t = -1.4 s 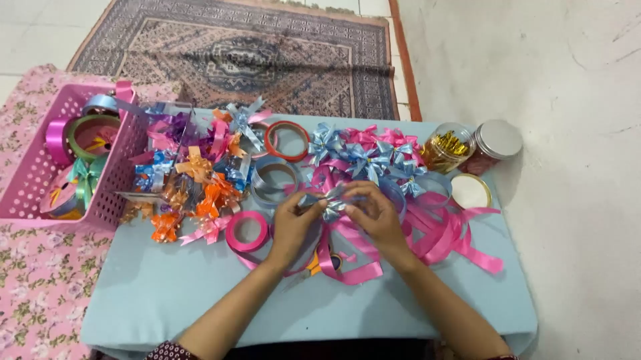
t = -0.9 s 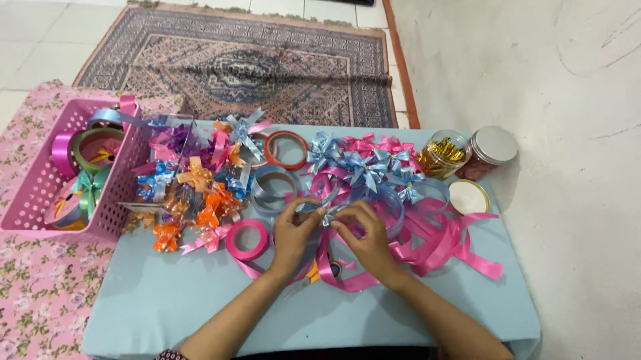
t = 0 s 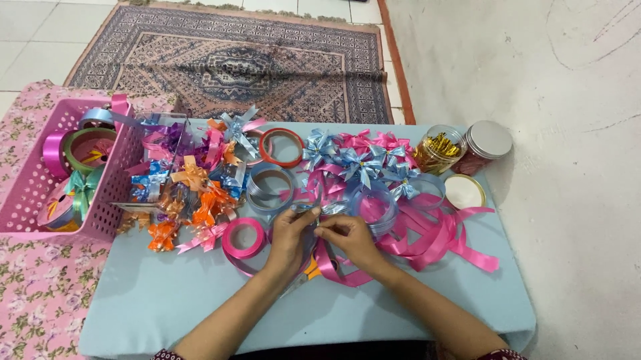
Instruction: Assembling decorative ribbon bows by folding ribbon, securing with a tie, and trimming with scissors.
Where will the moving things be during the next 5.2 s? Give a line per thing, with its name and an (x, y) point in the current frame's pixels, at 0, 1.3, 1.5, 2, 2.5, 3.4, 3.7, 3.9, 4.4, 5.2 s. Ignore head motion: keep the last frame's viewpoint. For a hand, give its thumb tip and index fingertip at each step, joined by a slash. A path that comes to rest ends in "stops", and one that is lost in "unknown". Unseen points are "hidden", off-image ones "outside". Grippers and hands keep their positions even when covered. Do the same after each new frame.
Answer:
light blue ribbon bow: (327, 210) (333, 215) (337, 221) (339, 218) (334, 219) (334, 213) (335, 215) (351, 204) (394, 161) (387, 163)
left hand: (321, 209)/(318, 208) (327, 220)/(323, 215) (336, 225)/(331, 221) (337, 225)/(332, 216) (330, 223)/(328, 215) (325, 216)/(321, 208) (332, 221)/(327, 206) (324, 209)/(323, 194) (323, 210)/(325, 199) (330, 222)/(335, 213)
right hand: (317, 233)/(317, 229) (339, 211)/(344, 191) (340, 212)/(340, 208) (344, 208)/(354, 212) (334, 220)/(338, 212) (362, 192)/(362, 188) (345, 214)/(342, 205) (365, 192)/(366, 186) (397, 172)/(398, 162) (337, 223)/(337, 205)

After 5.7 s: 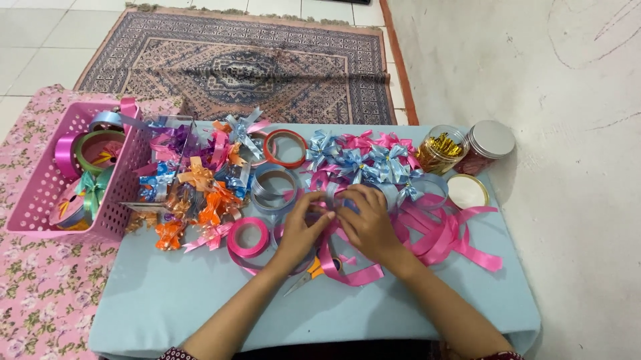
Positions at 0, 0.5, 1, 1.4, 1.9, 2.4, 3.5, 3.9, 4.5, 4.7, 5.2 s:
light blue ribbon strip: (335, 203) (306, 205) (305, 190) (273, 191) (288, 238) (304, 203) (295, 226) (290, 228) (321, 250) (326, 253) (319, 247)
left hand: (332, 216)/(327, 197) (286, 183)/(287, 183) (255, 169)/(249, 157) (194, 174)/(196, 153) (286, 186)/(275, 180) (262, 173)/(271, 170) (256, 173)/(272, 170) (253, 170)/(264, 168) (326, 230)/(326, 235) (326, 229)/(330, 237) (330, 221)/(332, 215)
right hand: (338, 213)/(336, 211) (332, 216)/(332, 215) (347, 199)/(348, 200) (346, 204)/(345, 203) (346, 214)/(339, 212) (346, 216)/(350, 212) (344, 224)/(348, 219) (350, 211)/(350, 206) (336, 221)/(338, 219) (338, 219)/(339, 215) (341, 216)/(344, 205)

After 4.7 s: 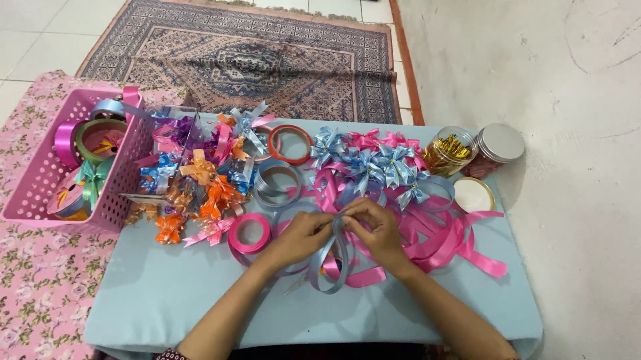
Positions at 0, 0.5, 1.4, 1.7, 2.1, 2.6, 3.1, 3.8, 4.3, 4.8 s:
light blue ribbon strip: (330, 253) (322, 246) (335, 251) (332, 251) (337, 252) (335, 252) (334, 253) (307, 252) (303, 257) (318, 253)
left hand: (330, 229)/(334, 237) (335, 221)/(336, 215) (340, 224)/(338, 216) (340, 223)/(339, 217) (343, 224)/(340, 216) (339, 221)/(338, 214) (339, 220)/(336, 215) (338, 237)/(339, 231) (338, 240)/(340, 232) (341, 224)/(340, 219)
right hand: (343, 219)/(344, 215) (345, 216)/(349, 205) (347, 214)/(344, 204) (348, 214)/(344, 204) (348, 213)/(344, 203) (348, 214)/(344, 204) (347, 215)/(343, 205) (352, 227)/(345, 223) (348, 232)/(343, 231) (349, 218)/(346, 214)

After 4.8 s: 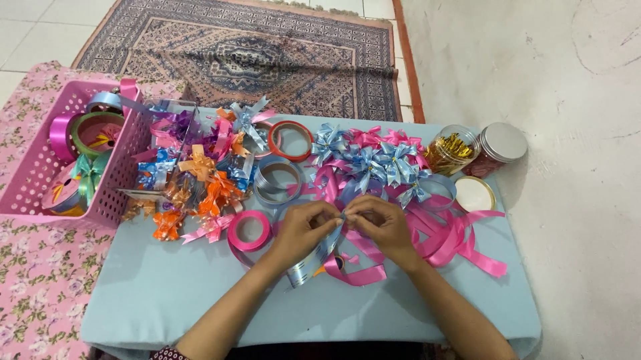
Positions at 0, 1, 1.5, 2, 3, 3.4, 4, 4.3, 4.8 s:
light blue ribbon strip: (319, 252) (332, 247) (321, 251) (329, 243) (317, 252) (314, 250) (317, 250) (320, 253) (323, 249)
left hand: (342, 223)/(341, 217) (334, 235)/(340, 230) (337, 226)/(337, 213) stops

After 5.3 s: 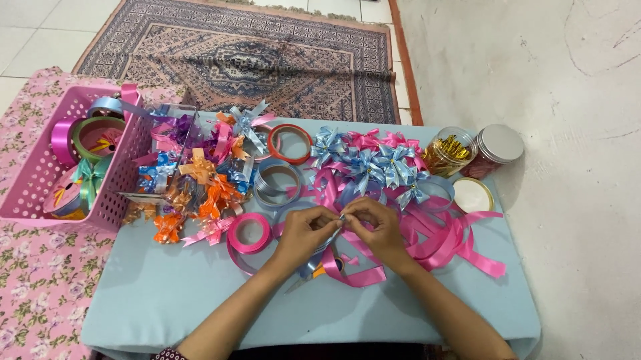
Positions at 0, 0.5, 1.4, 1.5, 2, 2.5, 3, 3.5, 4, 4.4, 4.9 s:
light blue ribbon strip: (324, 247) (324, 246) (326, 243) (326, 243) (330, 244) (331, 240) (327, 243) (324, 243) (317, 229) (316, 223) (312, 225)
orange-handled scissors: (317, 271) (317, 271) (317, 271) (317, 271) (317, 271) (317, 271) (317, 271) (317, 271) (317, 271) (316, 272) (328, 262)
left hand: (339, 226)/(341, 222) (339, 225)/(342, 223) (338, 224)/(341, 222) (338, 224)/(341, 223) (341, 228)/(343, 224) (338, 225)/(343, 223) (335, 225)/(339, 219) (336, 225)/(340, 221) (326, 212)/(327, 208) (321, 209)/(323, 208) (319, 205)/(322, 199)
right hand: (346, 217)/(344, 213) (345, 216)/(343, 210) (345, 218)/(344, 205) (346, 217)/(345, 205) (346, 217)/(344, 207) (345, 217)/(342, 208) (348, 215)/(347, 217) (343, 218)/(344, 217) (344, 231)/(343, 228) (324, 276)/(318, 269) (340, 265)/(331, 257)

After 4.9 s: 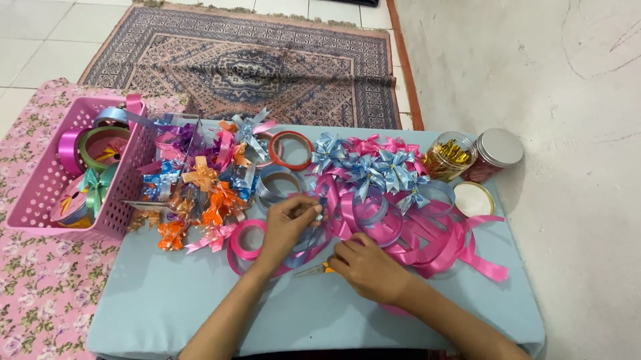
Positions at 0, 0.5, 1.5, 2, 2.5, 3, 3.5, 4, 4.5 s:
light blue ribbon strip: (311, 230) (301, 227) (319, 218) (324, 226) stops
orange-handled scissors: (327, 267) (335, 265) (353, 237) stops
left hand: (318, 210)/(321, 204) (315, 203)/(314, 199) (322, 211)/(323, 207) (324, 221)/(328, 218) stops
right hand: (340, 270)/(331, 262) (344, 261)/(328, 256) (356, 251)/(346, 226) stops

